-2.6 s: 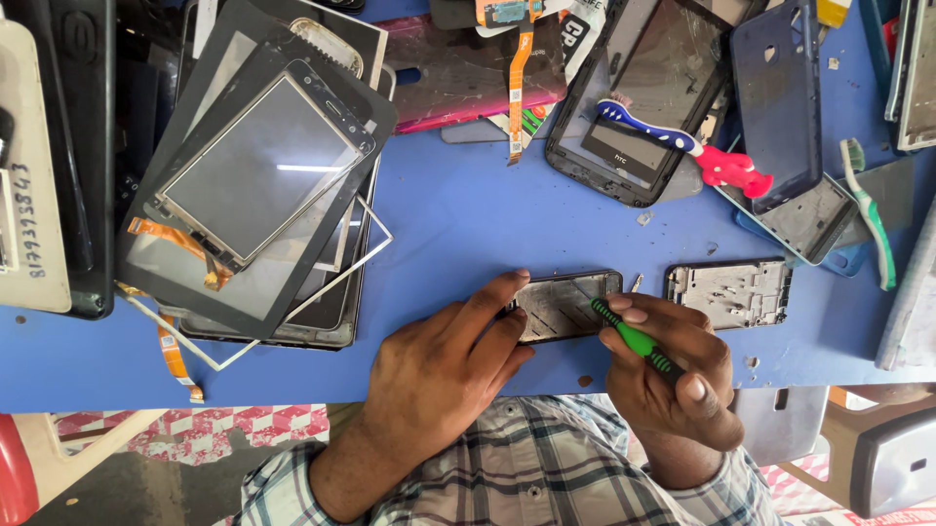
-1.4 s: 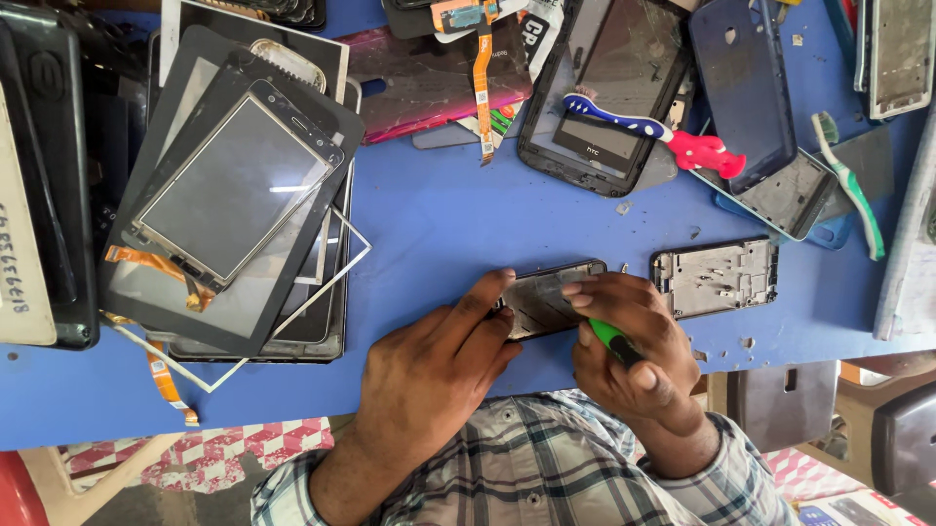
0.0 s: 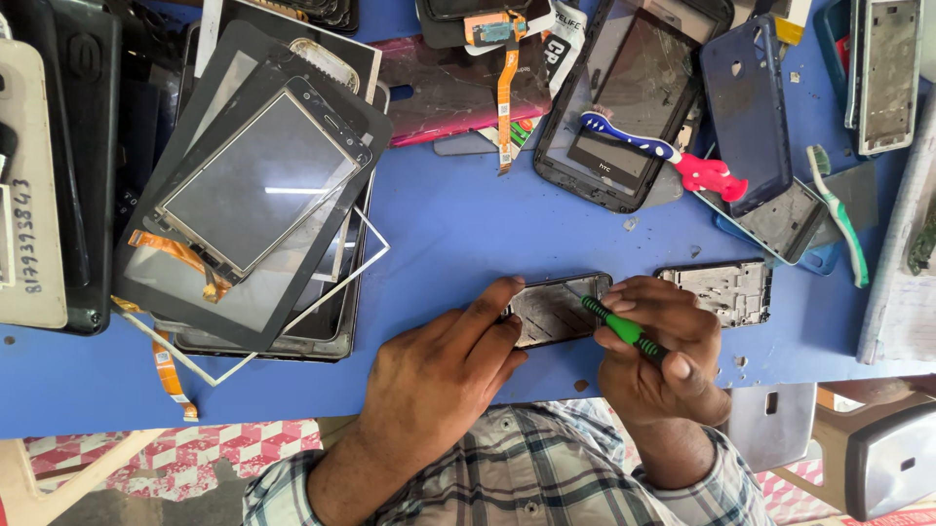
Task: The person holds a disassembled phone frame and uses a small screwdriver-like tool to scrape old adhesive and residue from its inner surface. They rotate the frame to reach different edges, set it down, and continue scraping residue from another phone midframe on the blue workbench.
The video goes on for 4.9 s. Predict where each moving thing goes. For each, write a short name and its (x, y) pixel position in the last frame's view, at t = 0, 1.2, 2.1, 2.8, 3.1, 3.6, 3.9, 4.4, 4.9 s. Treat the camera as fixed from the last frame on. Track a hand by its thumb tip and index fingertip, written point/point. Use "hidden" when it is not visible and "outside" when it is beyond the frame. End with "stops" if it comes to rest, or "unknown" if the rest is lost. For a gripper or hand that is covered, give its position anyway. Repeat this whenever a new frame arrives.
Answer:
green and black screwdriver: (620, 326) (638, 315) (622, 321) (631, 314) (629, 314) (629, 315) (615, 319) (612, 325) (633, 317)
right hand: (602, 318)/(682, 362) (609, 317)/(703, 334) (603, 331)/(686, 349) (638, 316)/(703, 331) (619, 309)/(692, 332) (617, 302)/(695, 325) (580, 321)/(675, 340) (587, 312)/(664, 349) (618, 302)/(692, 329)

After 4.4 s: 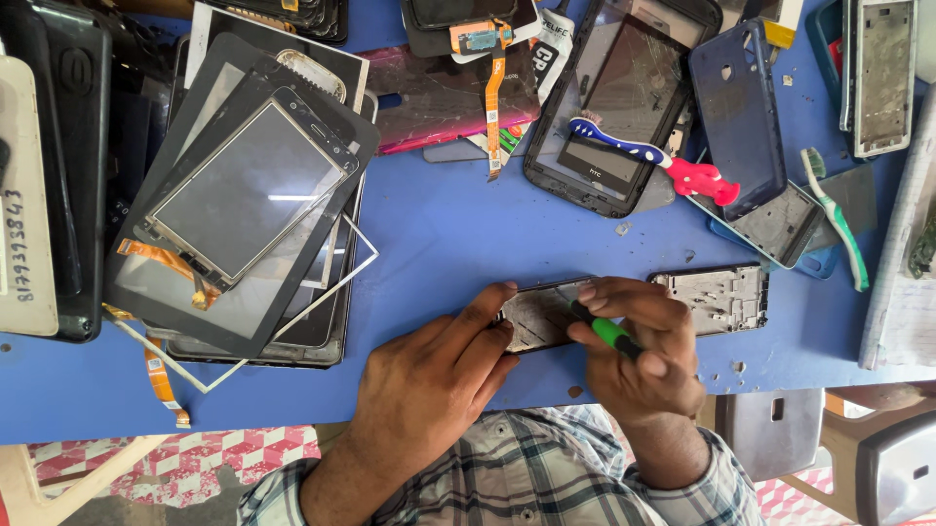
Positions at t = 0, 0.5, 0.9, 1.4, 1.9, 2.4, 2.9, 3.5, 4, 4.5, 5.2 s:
small black phone frame with metal plate: (544, 316) (547, 315) (547, 316) (549, 313) (547, 311) (549, 313) (549, 313) (550, 318) (554, 321) (546, 330) (541, 388)
green and black screwdriver: (604, 330) (625, 322) (620, 324) (622, 341) (625, 338) (663, 312) (640, 326) (652, 339) (662, 341) (682, 336) (679, 327)
left hand: (511, 363)/(497, 340) (511, 363)/(497, 340) (510, 363)/(497, 340) (511, 364)/(497, 338) (510, 361)/(496, 337) (510, 360)/(497, 337) (509, 362)/(501, 331) (506, 365)/(506, 326) (509, 363)/(508, 317) (516, 380)/(498, 319) (527, 451)/(487, 385)
right hand: (580, 318)/(654, 354) (611, 307)/(682, 335) (601, 315)/(688, 343) (599, 327)/(680, 368) (601, 342)/(690, 371) (664, 309)/(749, 320) (638, 323)/(736, 335) (653, 333)/(732, 331) (671, 337)/(751, 345) (696, 345)/(778, 355) (689, 334)/(771, 329)

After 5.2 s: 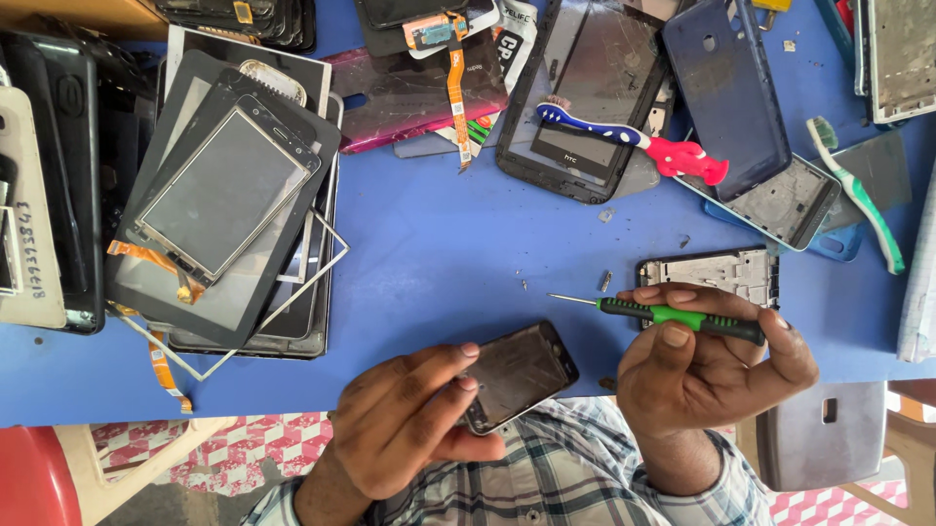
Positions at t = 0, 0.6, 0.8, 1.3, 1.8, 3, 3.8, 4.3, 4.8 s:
small black phone frame with metal plate: (512, 377) (454, 286) (439, 272) (443, 250) (450, 231) stops
green and black screwdriver: (673, 316) (671, 298) (665, 294) (646, 288) (648, 287) (649, 296) (654, 294) (646, 276) (644, 284)
left hand: (507, 442)/(464, 375) (389, 314)/(396, 316) (389, 315)/(388, 310) (427, 314)/(412, 298) (468, 317)/(453, 298) (514, 287)/(505, 290) (489, 270)/(498, 262) (490, 287)/(503, 270) (500, 298)/(505, 282)
right hand: (682, 322)/(773, 315) (681, 298)/(760, 292) (673, 294)/(747, 288) (649, 285)/(722, 277) (651, 286)/(724, 277) (651, 293)/(728, 289) (651, 291)/(726, 286) (646, 275)/(717, 263) (649, 282)/(719, 272)

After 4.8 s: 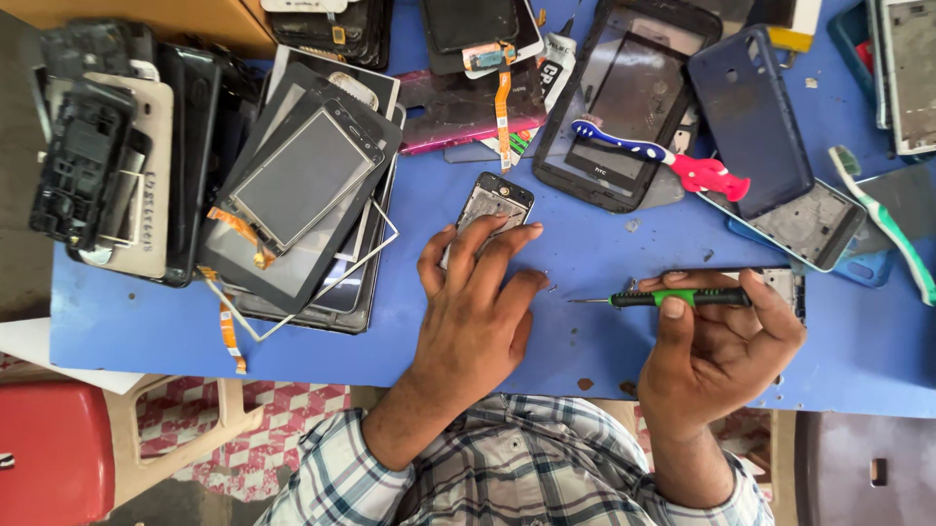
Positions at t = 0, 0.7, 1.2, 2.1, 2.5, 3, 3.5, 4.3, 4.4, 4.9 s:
green and black screwdriver: (671, 297) (654, 311) (670, 317) (743, 350) (748, 354) (746, 347) (704, 310) (713, 315) stops
left hand: (531, 301)/(537, 285) (536, 312)/(535, 313) (546, 305)/(546, 294) (552, 301)/(543, 300) (612, 330)/(597, 332) (597, 315)/(603, 304) (548, 304)/(581, 278) (554, 310)/(584, 295) stops
right hand: (676, 295)/(746, 287) (658, 316)/(729, 305) (676, 318)/(755, 316) (762, 353)/(858, 362) (762, 354)/(846, 364) (758, 349)/(842, 359) (708, 316)/(783, 311) (722, 315)/(793, 314) stops

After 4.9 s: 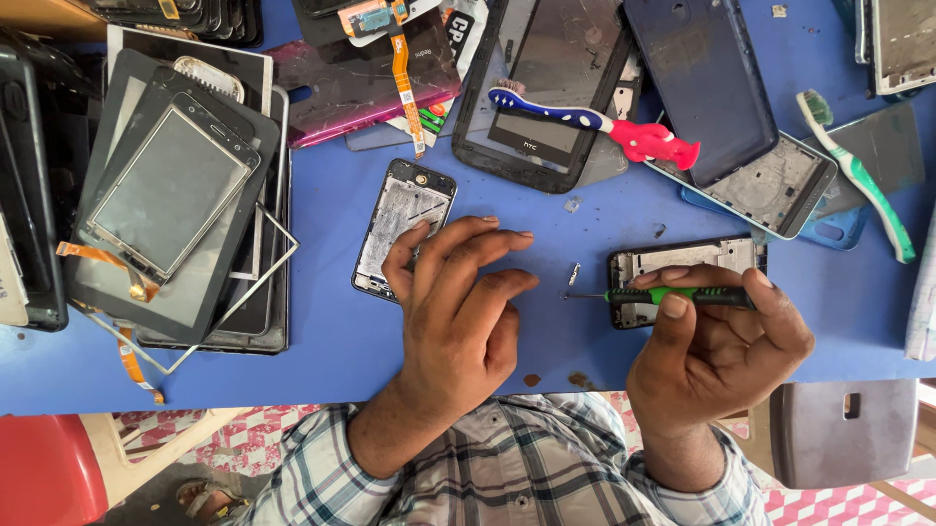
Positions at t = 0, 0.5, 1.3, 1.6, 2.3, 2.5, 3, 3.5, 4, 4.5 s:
green and black screwdriver: (670, 295) (662, 297) (675, 303) (675, 301) (656, 309) (660, 306) (675, 304) (679, 302) (677, 310) (668, 313)
right hand: (678, 291)/(753, 286) (671, 298)/(746, 292) (687, 302)/(758, 301) (689, 301)/(761, 298) (666, 310)/(742, 304) (671, 306)/(742, 305) (689, 304)/(760, 299) (692, 298)/(762, 297) (691, 308)/(765, 305) (686, 307)/(758, 306)

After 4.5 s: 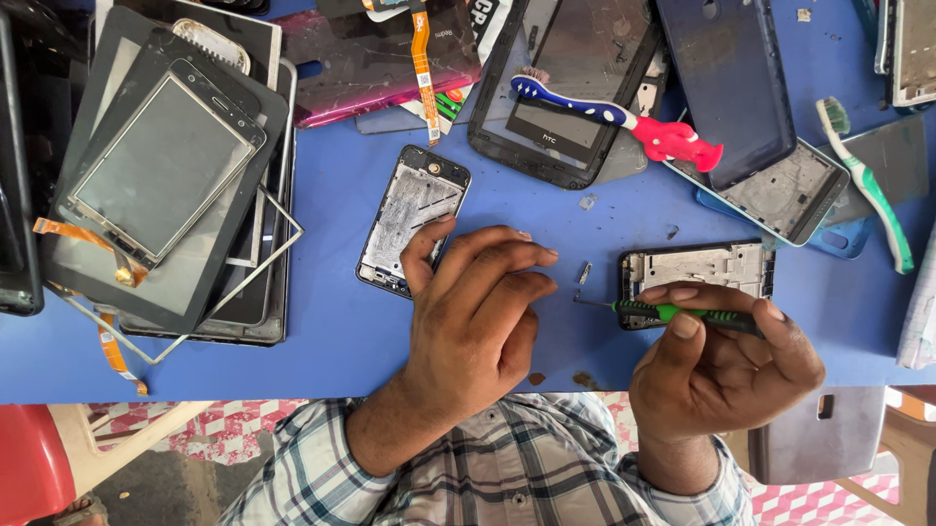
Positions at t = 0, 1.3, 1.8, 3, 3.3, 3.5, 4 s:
green and black screwdriver: (679, 314) (867, 346) (832, 321) (826, 313) (824, 313) (808, 318) (814, 314)
right hand: (697, 309)/(773, 310) (906, 363)/outside (863, 330)/outside (857, 318)/(928, 325) (850, 319)/(921, 329) (842, 322)/(913, 332) (842, 319)/(922, 324)

